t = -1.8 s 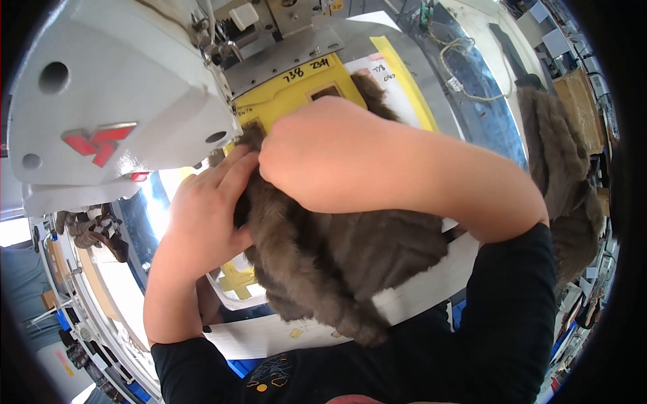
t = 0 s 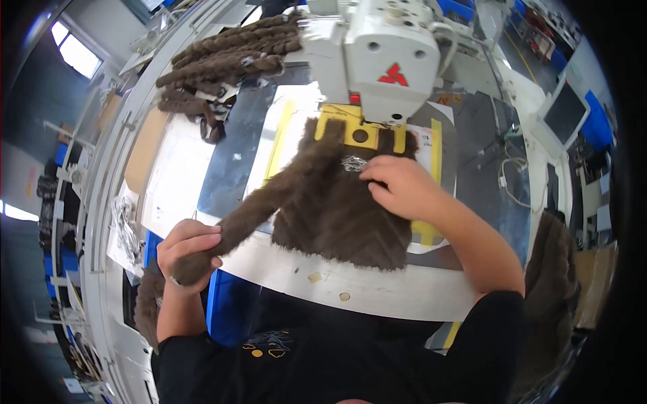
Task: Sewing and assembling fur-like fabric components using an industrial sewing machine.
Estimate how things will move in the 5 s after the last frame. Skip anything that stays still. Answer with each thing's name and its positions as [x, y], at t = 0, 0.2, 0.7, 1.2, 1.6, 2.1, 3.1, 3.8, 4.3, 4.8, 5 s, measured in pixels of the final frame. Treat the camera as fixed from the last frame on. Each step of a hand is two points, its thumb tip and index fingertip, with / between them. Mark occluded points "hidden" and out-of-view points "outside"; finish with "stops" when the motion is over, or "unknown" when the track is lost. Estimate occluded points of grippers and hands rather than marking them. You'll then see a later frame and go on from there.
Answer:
brown fur handle strip: [265, 200] [279, 222] [303, 230] [312, 240] [295, 230] [329, 179] [349, 168] [350, 169] [347, 172] stops
brown fur panel with silver logo: [346, 202] [356, 189] stops
left hand: [225, 257]/[214, 234] [260, 286]/[244, 266] [300, 200]/[302, 178] [316, 241]/[321, 202] [308, 244]/[294, 184] [372, 284]/[380, 245] [365, 252]/[363, 233] [370, 250]/[362, 226] [375, 258]/[371, 238] [370, 260]/[363, 246] [364, 266]/[361, 250]
right hand: [372, 186]/[362, 178] [306, 242]/[311, 254] [283, 261]/[285, 273] [296, 304]/[311, 307] [327, 309]/[359, 308] [402, 269]/[419, 256] [417, 255]/[407, 231] [413, 258]/[406, 236] [406, 250]/[418, 249] [407, 256]/[411, 246] [403, 262]/[411, 252]

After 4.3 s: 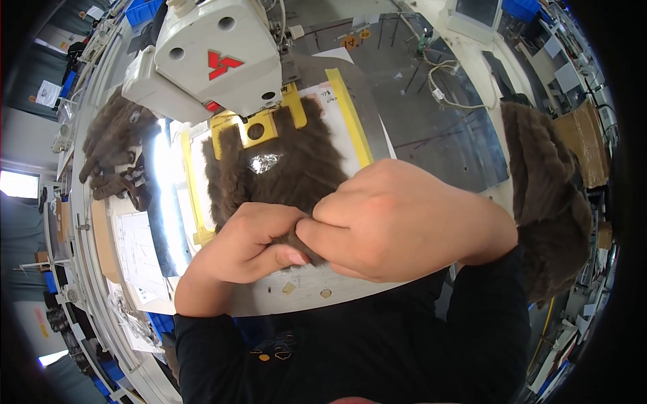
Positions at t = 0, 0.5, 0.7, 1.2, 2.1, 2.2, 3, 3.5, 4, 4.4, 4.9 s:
brown fur handle strip: [235, 192] [239, 190] [239, 193] [239, 193] [235, 192] [233, 196] [221, 195] [222, 200] [243, 191] [302, 207] [298, 199]
left hand: [312, 263]/[304, 239] [310, 266]/[300, 251] [308, 273]/[300, 256] [310, 272]/[300, 257] [303, 247]/[279, 215] [315, 254]/[287, 223] [280, 248]/[295, 231] [298, 238]/[308, 221] [315, 207]/[321, 166] [290, 171]/[302, 147] [282, 162]/[288, 144]
right hand: [339, 243]/[353, 234] [349, 243]/[347, 232] [346, 252]/[349, 240] [351, 251]/[350, 240] [290, 275]/[288, 225] [291, 274]/[291, 233] [309, 270]/[292, 256] [303, 273]/[282, 242] [318, 151]/[323, 139] [304, 125]/[309, 118] [294, 116]/[291, 102]

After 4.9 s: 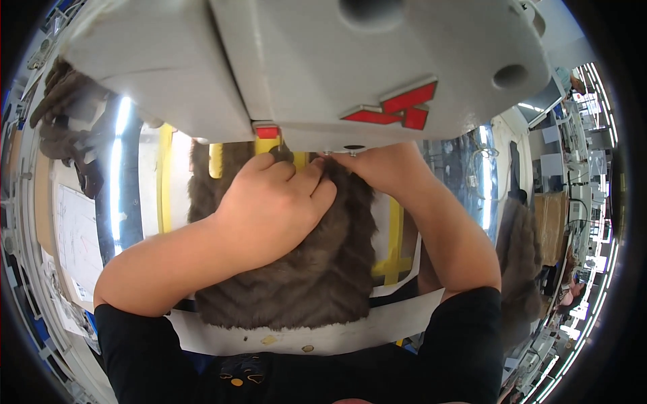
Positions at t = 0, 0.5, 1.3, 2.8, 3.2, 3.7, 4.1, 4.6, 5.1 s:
brown fur handle strip: [308, 258] [304, 261] [300, 260] [302, 260] [302, 263] [311, 259] [310, 256] [321, 264] [324, 255]
left hand: [299, 204]/[312, 184] [301, 193]/[306, 186] [300, 192]/[309, 182] [310, 195]/[316, 175] [309, 195]/[316, 175] [315, 196]/[324, 177] [315, 197]/[324, 177] [319, 215]/[337, 182] [315, 205]/[336, 171]
right hand: [329, 148]/[329, 127] [345, 142]/[342, 130] [333, 137]/[340, 134] [357, 175]/[338, 159] [357, 174]/[343, 164] [366, 173]/[350, 163] [374, 165]/[349, 153] [377, 159]/[352, 152] [376, 151]/[364, 146]

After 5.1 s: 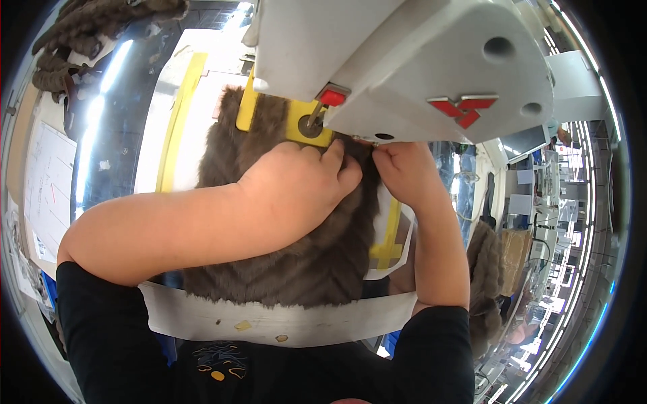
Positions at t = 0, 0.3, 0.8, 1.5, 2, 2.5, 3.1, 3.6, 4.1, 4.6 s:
brown fur handle strip: [313, 242] [311, 233] [304, 231] [281, 225] [273, 232] [271, 250] [284, 253] [274, 250] [341, 237] [345, 268]
brown fur panel with silver logo: [285, 207] [283, 199] [272, 196] [277, 204] [276, 206] [274, 215] [282, 218] [274, 218] [319, 228] [333, 239]
left hand: [314, 190]/[341, 161] [315, 182]/[338, 155] [299, 178]/[320, 150] [292, 165]/[311, 149] [282, 168]/[308, 151] [268, 193]/[306, 172] [266, 216]/[316, 178] [266, 206]/[308, 174] [325, 248]/[306, 231] [306, 267]/[321, 262]
right hand: [379, 152]/[367, 145] [378, 138]/[370, 126] [368, 130]/[364, 118] [356, 165]/[337, 150] [348, 169]/[334, 152] [344, 174]/[327, 154] [348, 174]/[336, 162] [352, 171]/[334, 156] [388, 181]/[377, 166] [396, 220]/[394, 196]

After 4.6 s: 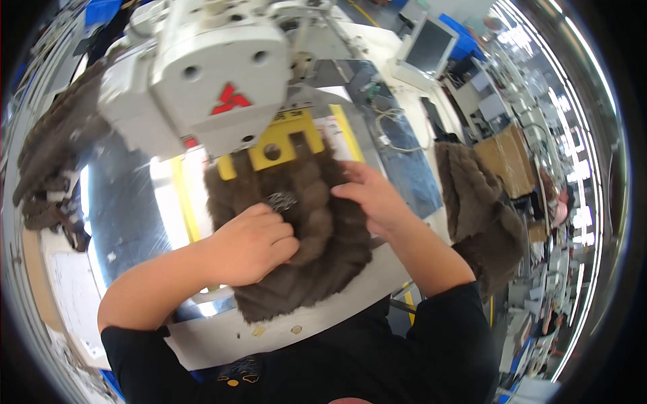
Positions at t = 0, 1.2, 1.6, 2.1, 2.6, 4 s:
brown fur handle strip: [306, 247] [464, 204] hidden hidden hidden hidden
brown fur panel with silver logo: [291, 230] [465, 199] [473, 192] hidden hidden hidden
left hand: [276, 261]/[283, 251] [277, 243]/[282, 208] [292, 235]/[288, 208] [81, 311]/[80, 308] outside/[130, 402] outside
right hand: [334, 189]/[327, 171] [468, 176]/[477, 176] [451, 167]/[460, 145] [371, 168]/[364, 150] [369, 173]/[361, 154] [369, 177]/[360, 157]

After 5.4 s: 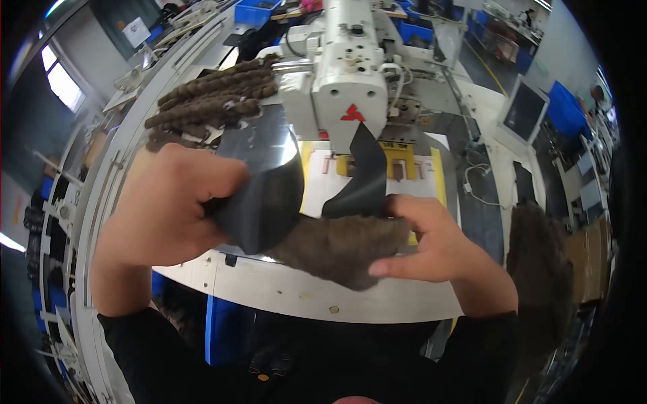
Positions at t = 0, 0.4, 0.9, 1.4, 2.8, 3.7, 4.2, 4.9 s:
brown fur panel with silver logo and black tabs: [334, 247] [394, 239] [372, 271] [370, 269] [380, 247] [386, 247] [381, 238] [380, 225]
left hand: [230, 221]/[225, 207] [324, 241]/[340, 209] [339, 228]/[348, 217] [334, 175]/[332, 168] [340, 195]/[332, 177] [351, 214]/[345, 213] [337, 209]/[338, 189] [332, 184]/[332, 166]
right hand: [375, 260]/[374, 218] [446, 247]/[462, 245] [409, 236]/[409, 227] [411, 199]/[414, 203] [435, 201]/[439, 190] [435, 216]/[442, 206] [425, 204]/[431, 196] [425, 192]/[426, 188]

